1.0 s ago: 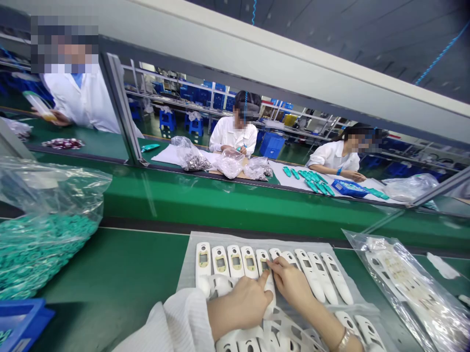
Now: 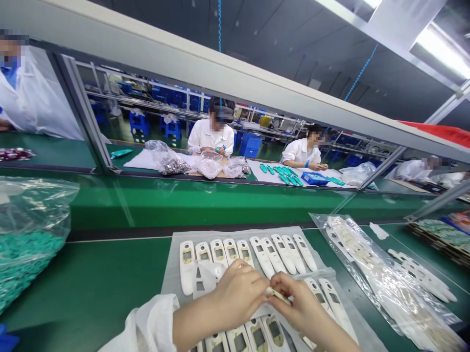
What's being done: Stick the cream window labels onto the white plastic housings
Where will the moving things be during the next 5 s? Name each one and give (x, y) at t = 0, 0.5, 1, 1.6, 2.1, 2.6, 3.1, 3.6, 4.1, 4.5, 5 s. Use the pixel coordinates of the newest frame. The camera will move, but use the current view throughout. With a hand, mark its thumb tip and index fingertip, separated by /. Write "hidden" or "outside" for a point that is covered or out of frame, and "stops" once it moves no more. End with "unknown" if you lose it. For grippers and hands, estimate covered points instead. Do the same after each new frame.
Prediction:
white label backing strip: (253, 296) (259, 299) (261, 299) (262, 299) (257, 284) (256, 286) stops
cream window label: (278, 295) (270, 290) (267, 291) (276, 257) (261, 246) stops
left hand: (266, 295)/(267, 290) (265, 290)/(264, 290) (263, 288)/(260, 297) (260, 286)/(256, 292) (268, 289)/(267, 281) (264, 290)/(265, 281) stops
right hand: (270, 294)/(272, 295) (272, 290)/(272, 296) (272, 287)/(273, 296) (278, 251)/(277, 251) (262, 239)/(263, 244) stops

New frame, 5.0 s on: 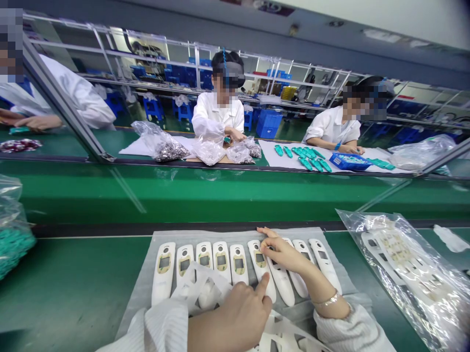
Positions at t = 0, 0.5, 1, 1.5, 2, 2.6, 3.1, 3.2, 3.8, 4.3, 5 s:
right hand: (260, 249)/(263, 255) (261, 251)/(264, 255) (270, 244)/(272, 252) (262, 248)/(265, 254) (261, 249)/(264, 256) (259, 256)/(262, 253) (259, 259)/(262, 252) (259, 258)/(262, 252) (258, 253)/(261, 253) (259, 244)/(262, 243) (266, 250)/(261, 244)

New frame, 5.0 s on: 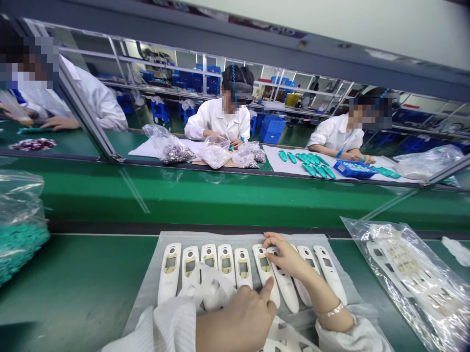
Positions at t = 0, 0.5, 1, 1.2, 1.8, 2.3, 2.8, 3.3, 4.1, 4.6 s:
white label backing strip: (250, 315) (249, 315) (248, 315) (248, 314) (262, 317) (280, 332) outside outside outside outside
left hand: (262, 323)/(266, 310) (262, 323)/(266, 310) (262, 322)/(266, 310) (261, 322)/(266, 310) (270, 314)/(268, 309) (295, 348)/(302, 331) outside outside outside outside
right hand: (270, 255)/(265, 249) (276, 263)/(264, 250) (272, 261)/(262, 249) (266, 261)/(258, 248) (279, 271)/(270, 258) outside outside outside outside outside

